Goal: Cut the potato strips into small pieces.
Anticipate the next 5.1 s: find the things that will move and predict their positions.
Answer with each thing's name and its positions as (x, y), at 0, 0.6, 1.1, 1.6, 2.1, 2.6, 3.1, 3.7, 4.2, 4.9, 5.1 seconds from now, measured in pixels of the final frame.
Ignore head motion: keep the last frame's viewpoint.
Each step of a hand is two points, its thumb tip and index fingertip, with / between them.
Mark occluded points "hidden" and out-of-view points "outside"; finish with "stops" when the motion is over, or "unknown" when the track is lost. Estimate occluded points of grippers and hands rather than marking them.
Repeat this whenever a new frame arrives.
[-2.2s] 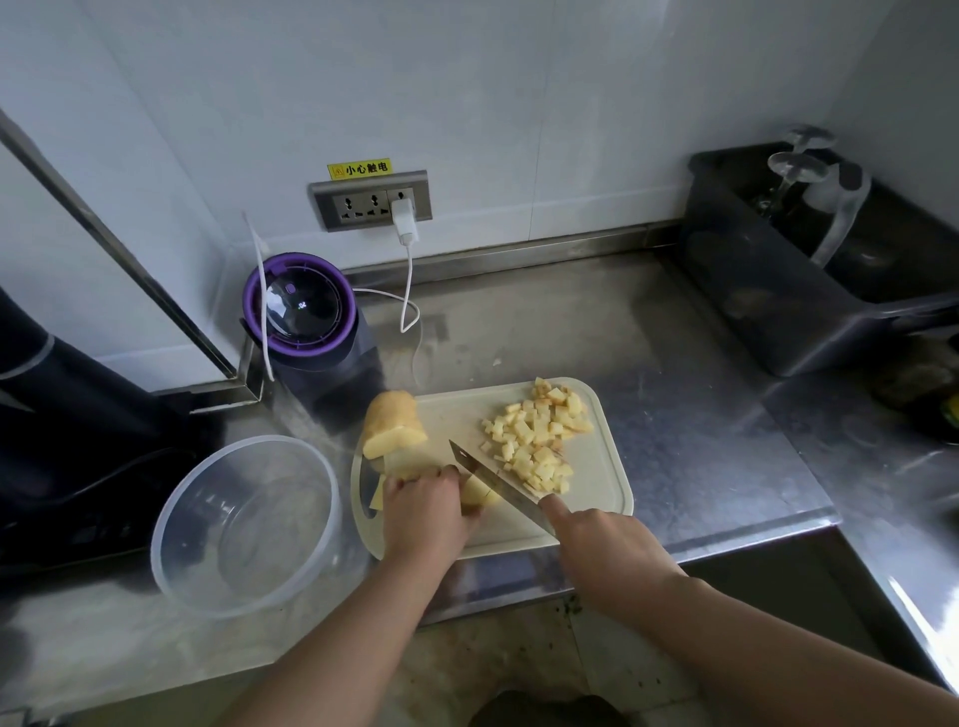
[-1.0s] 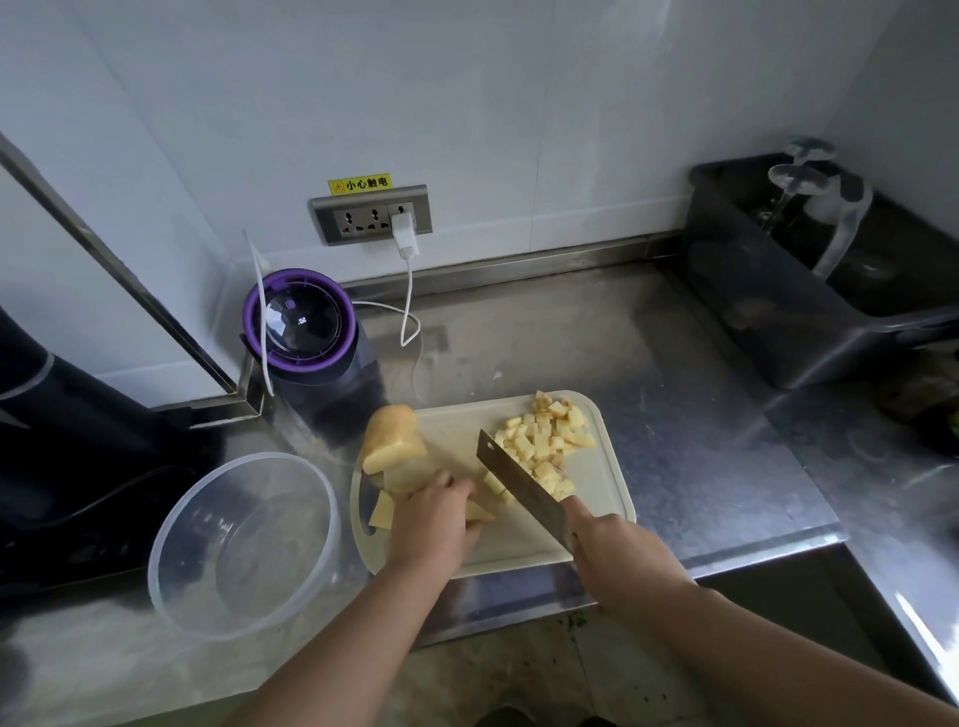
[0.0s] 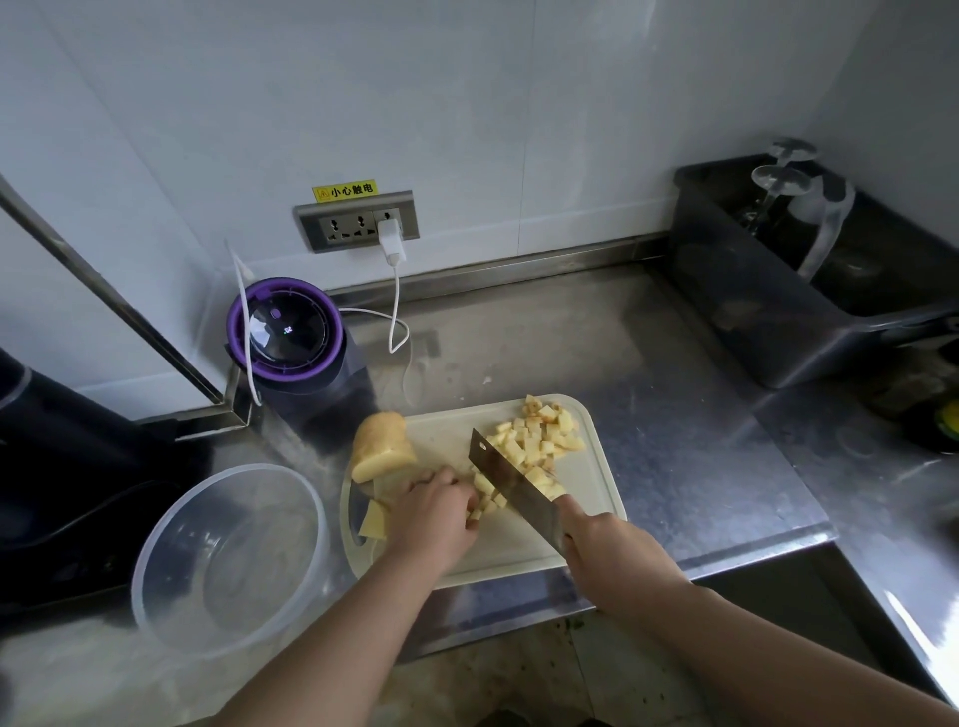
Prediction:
kitchen knife: (518, 489) (500, 505) (484, 525) (500, 507) (537, 481) (565, 503) (552, 470) (510, 461) (504, 466) (490, 512) (493, 513)
bunch of potato strips: (478, 501) (457, 516) (449, 520) (456, 515) hidden hidden hidden hidden hidden hidden hidden
stack of potato slices: (373, 520) (373, 520) (373, 520) (373, 520) (373, 520) (373, 520) (373, 520) (399, 530) (411, 519) (433, 527) (434, 521)
left hand: (480, 508)/(478, 489) (470, 521)/(440, 500) (449, 511)/(436, 507) (458, 507)/(446, 502) (456, 470)/(459, 461) (504, 478)/(533, 474) (394, 473)/(412, 453) (394, 525)/(391, 492) (420, 514)/(415, 486) (449, 525)/(428, 496) (446, 524)/(424, 501)
right hand: (565, 536)/(549, 496) (561, 552)/(539, 513) (555, 572)/(522, 530) (561, 561)/(536, 520) (621, 533)/(575, 485) (681, 576)/(621, 531) (614, 495)/(570, 462) (582, 490)/(542, 460) (576, 497)/(538, 469) (553, 549)/(524, 521) (555, 560)/(526, 524)

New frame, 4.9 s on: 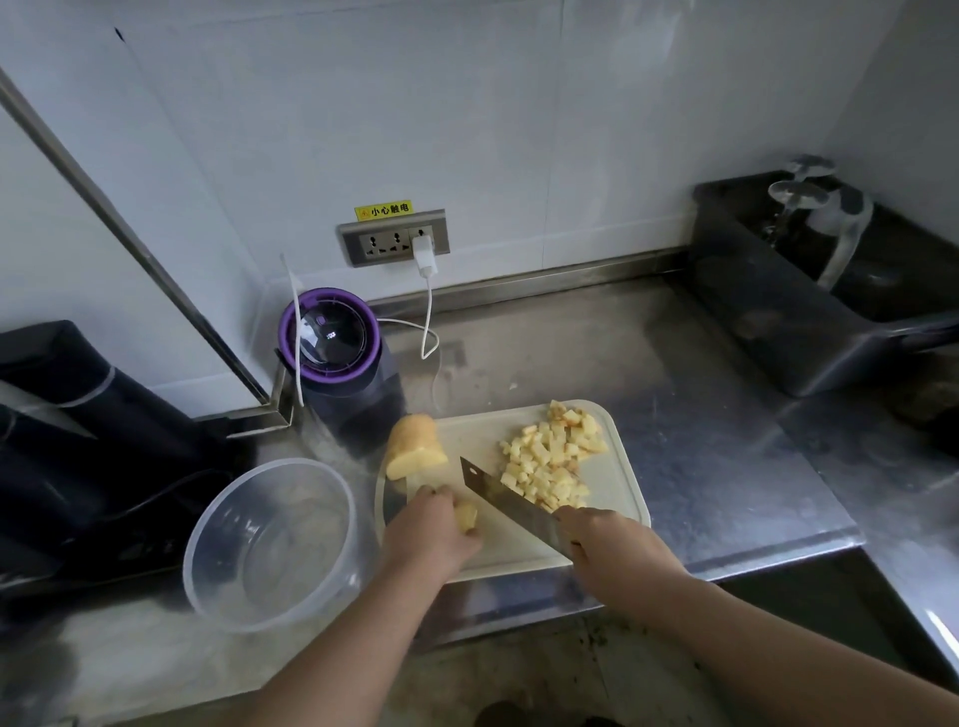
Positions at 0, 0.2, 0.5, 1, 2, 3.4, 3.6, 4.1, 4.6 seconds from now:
kitchen knife: (517, 507) (520, 508) (520, 513) (524, 512) (551, 500) (536, 506) (519, 509) (523, 516) (528, 506)
stack of potato slices: (465, 516) (465, 511) (460, 512) (451, 517) (493, 527) (489, 516) (487, 513) (491, 512) (496, 513)
potato slice: hidden hidden hidden hidden (464, 529) (429, 505) stops
left hand: (477, 519)/(457, 493) (475, 519)/(453, 497) (473, 525)/(454, 496) (460, 517)/(441, 492) (472, 551)/(466, 496) (496, 522)/(477, 483) (483, 520)/(475, 494) (485, 507)/(484, 506) (487, 508)/(486, 505)
right hand: (578, 543)/(549, 516) (580, 553)/(551, 519) (577, 546)/(550, 524) (581, 549)/(557, 520) (601, 531)/(581, 507) (583, 542)/(565, 521) (572, 561)/(552, 533) (575, 563)/(559, 541) (583, 564)/(564, 529)

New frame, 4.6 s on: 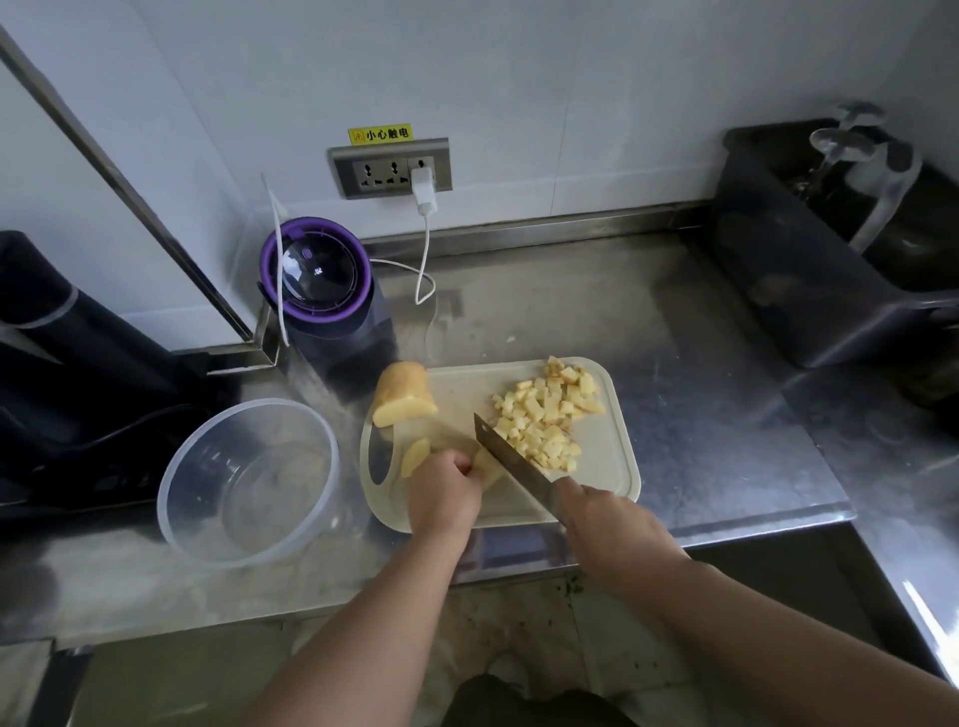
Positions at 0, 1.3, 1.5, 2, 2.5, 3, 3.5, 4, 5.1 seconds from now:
kitchen knife: (517, 463) (514, 471) (514, 469) (503, 469) (505, 476) (503, 474) (498, 481) (496, 477) (518, 457)
right hand: (569, 523)/(552, 488) (564, 528)/(540, 485) (566, 527)/(541, 485) (567, 531)/(538, 484) (548, 540)/(529, 492) (556, 543)/(534, 502) (542, 546)/(523, 498) (558, 543)/(529, 500) (576, 511)/(560, 484)

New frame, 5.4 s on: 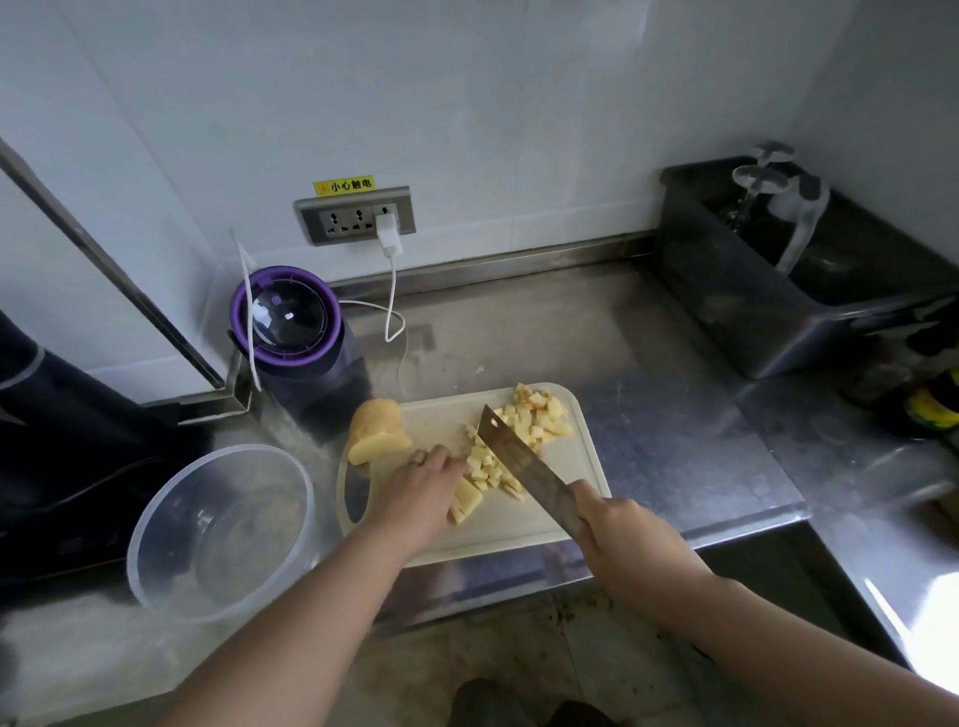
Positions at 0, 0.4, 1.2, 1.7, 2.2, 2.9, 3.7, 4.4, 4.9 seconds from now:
kitchen knife: (530, 471) (539, 472) (495, 489) (488, 492) (479, 499) (488, 485) (511, 473) stops
stack of potato slices: (465, 499) (466, 502) (463, 497) (457, 498) (455, 500) (455, 496) (481, 488) stops
left hand: (450, 496)/(472, 455) (457, 498)/(478, 466) (472, 504)/(444, 481) (468, 501)/(444, 486) (459, 496)/(434, 493) (464, 497)/(443, 481) (479, 491)/(476, 474) (474, 500)/(467, 469) (479, 489)/(468, 456)
right hand: (574, 523)/(561, 494) (577, 523)/(568, 498) (557, 544)/(535, 520) (548, 544)/(527, 518) (543, 548)/(516, 516) (536, 542)/(519, 507) (551, 523)/(538, 485) stops

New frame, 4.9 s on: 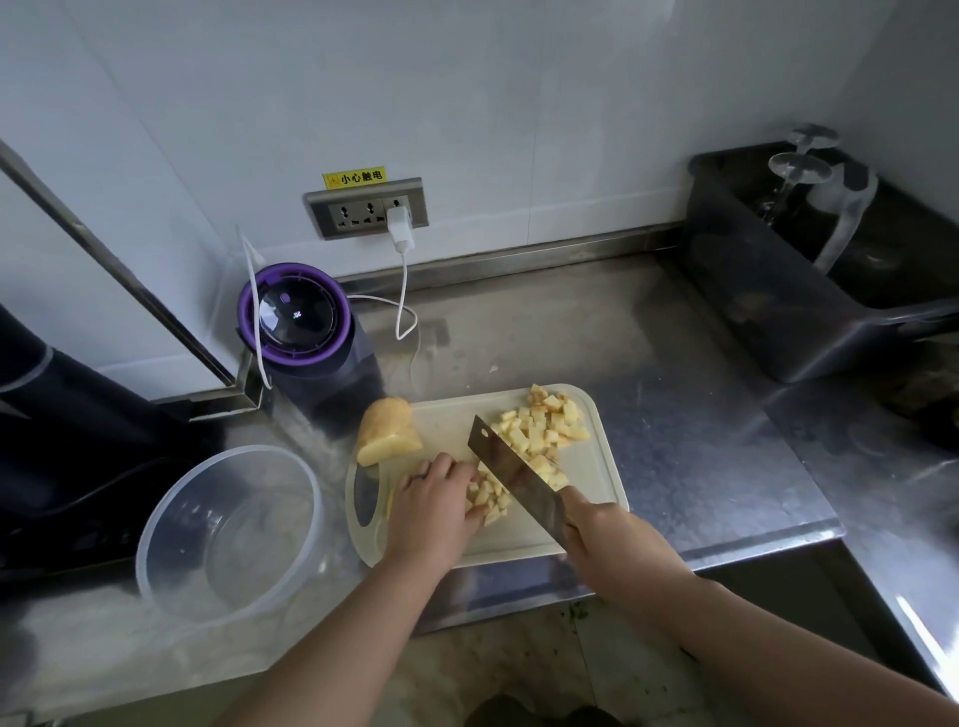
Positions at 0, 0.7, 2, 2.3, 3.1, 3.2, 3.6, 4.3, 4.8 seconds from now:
kitchen knife: (518, 477) (510, 488) (492, 499) (477, 502) (462, 517) (461, 519) (494, 489) (497, 490) (488, 467)
stack of potato slices: (487, 496) (478, 501) (462, 504) (450, 507) (445, 510) (447, 509) (459, 495) hidden hidden
potato slice: hidden hidden hidden hidden hidden hidden hidden (405, 497) (425, 492)
left hand: (488, 498)/(477, 463) (482, 507)/(452, 472) (465, 504)/(441, 470) (459, 510)/(429, 487) (444, 504)/(431, 493) (441, 506)/(431, 496) (458, 489)/(442, 469) (406, 501)/(410, 467) (437, 498)/(428, 461)
right hand: (564, 530)/(553, 494) (555, 537)/(543, 510) (536, 548)/(524, 519) (535, 562)/(511, 526) (501, 584)/(486, 525) (499, 589)/(486, 532) (543, 551)/(529, 509) (557, 490)/(536, 482) (538, 499)/(522, 476)

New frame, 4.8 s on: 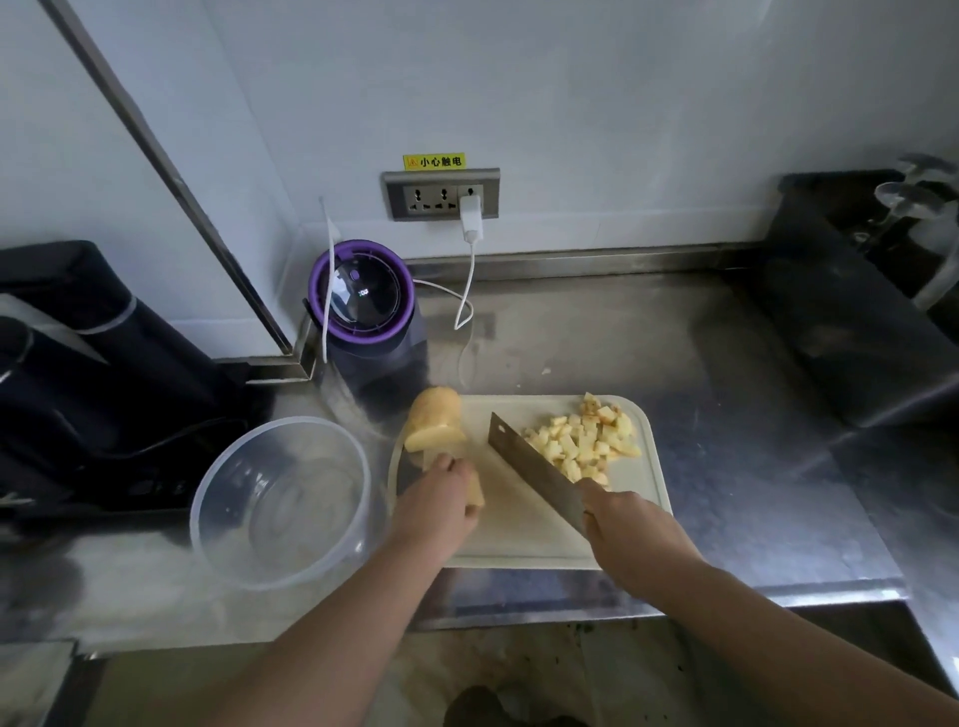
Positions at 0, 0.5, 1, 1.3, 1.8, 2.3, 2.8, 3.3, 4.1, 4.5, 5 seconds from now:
kitchen knife: (538, 471) (513, 488) (516, 469) (504, 494) (502, 492) (505, 497) (502, 497) (500, 496) (497, 499) stops
left hand: (481, 494)/(475, 456) (477, 481)/(479, 477) (480, 486)/(481, 483) (482, 487)/(482, 484) (480, 489)/(480, 483) (474, 486)/(473, 478) (481, 491)/(479, 487) (480, 494)/(477, 488) stops
right hand: (588, 511)/(571, 485) (563, 551)/(545, 509) (567, 541)/(548, 490) (550, 560)/(533, 509) (544, 567)/(529, 511) (536, 566)/(524, 515) (542, 569)/(527, 516) (537, 572)/(524, 516) (533, 572)/(519, 516) (539, 568)/(523, 518) (539, 578)/(521, 519)

